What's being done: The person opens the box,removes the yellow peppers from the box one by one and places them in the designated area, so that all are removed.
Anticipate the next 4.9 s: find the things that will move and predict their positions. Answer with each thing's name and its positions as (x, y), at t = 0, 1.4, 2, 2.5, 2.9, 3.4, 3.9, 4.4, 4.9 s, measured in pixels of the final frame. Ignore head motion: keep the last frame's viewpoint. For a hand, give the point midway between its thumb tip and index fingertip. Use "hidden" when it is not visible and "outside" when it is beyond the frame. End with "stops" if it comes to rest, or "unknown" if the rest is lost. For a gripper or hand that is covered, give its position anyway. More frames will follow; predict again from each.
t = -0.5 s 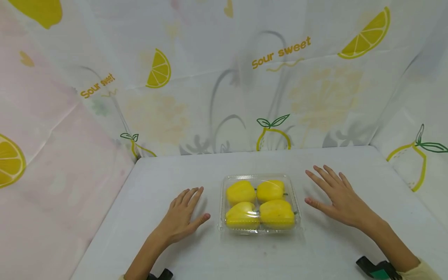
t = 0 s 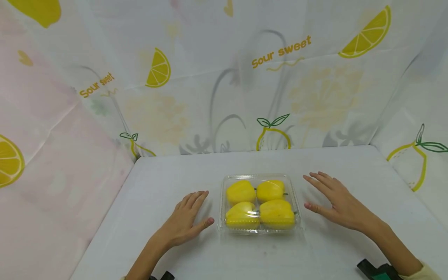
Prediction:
left hand: (207, 206) (215, 217) (217, 220) unknown
right hand: (302, 192) (297, 208) (296, 212) stops

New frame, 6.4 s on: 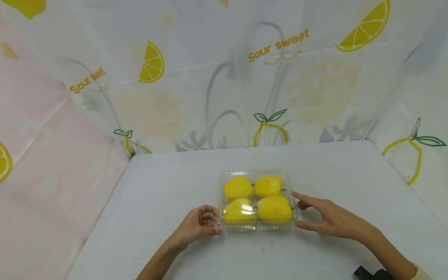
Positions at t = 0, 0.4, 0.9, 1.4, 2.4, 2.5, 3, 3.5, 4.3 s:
right hand: (291, 210) (291, 209) (295, 221) (298, 228) (298, 227) (297, 227) (297, 226) (300, 222) (299, 175)

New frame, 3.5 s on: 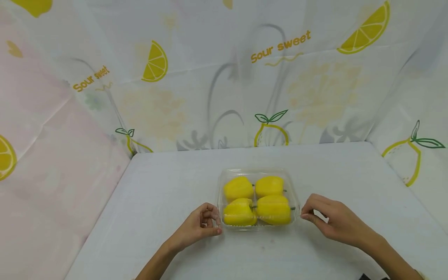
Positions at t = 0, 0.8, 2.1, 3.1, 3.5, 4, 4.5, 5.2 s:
right hand: (301, 220) (300, 174) (282, 146) (279, 158) (282, 160) (287, 162) (287, 166) (287, 177)

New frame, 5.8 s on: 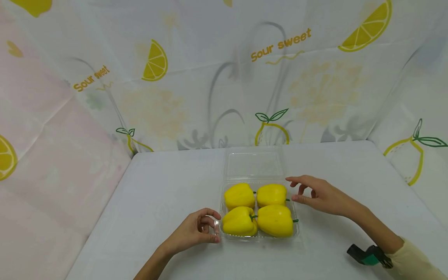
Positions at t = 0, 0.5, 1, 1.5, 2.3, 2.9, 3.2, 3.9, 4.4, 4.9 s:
yellow bell pepper: (275, 221) (275, 221) (275, 221) (275, 221) (274, 219) (275, 218) (277, 217) (285, 206) (296, 197) (309, 186)
right hand: (287, 190) (286, 200) (284, 211) (281, 216) (277, 222) (279, 220) (280, 219) (289, 209) (301, 201) (314, 190)

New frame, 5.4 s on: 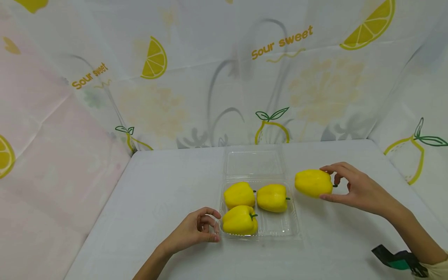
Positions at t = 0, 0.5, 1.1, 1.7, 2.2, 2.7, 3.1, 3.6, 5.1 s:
right hand: (318, 186) (319, 185) (317, 186) (317, 185) (317, 185) (313, 182) (314, 181) (314, 180) (306, 178)

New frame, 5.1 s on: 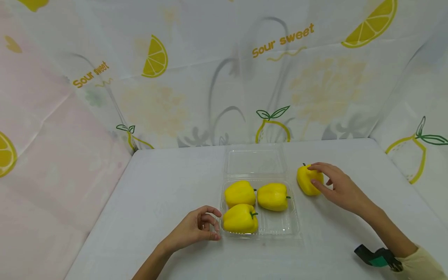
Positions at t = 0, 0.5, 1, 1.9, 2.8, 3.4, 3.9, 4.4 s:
right hand: (307, 177) (295, 186) (281, 198) (263, 215) (246, 219) (241, 219) (237, 220) (237, 220)

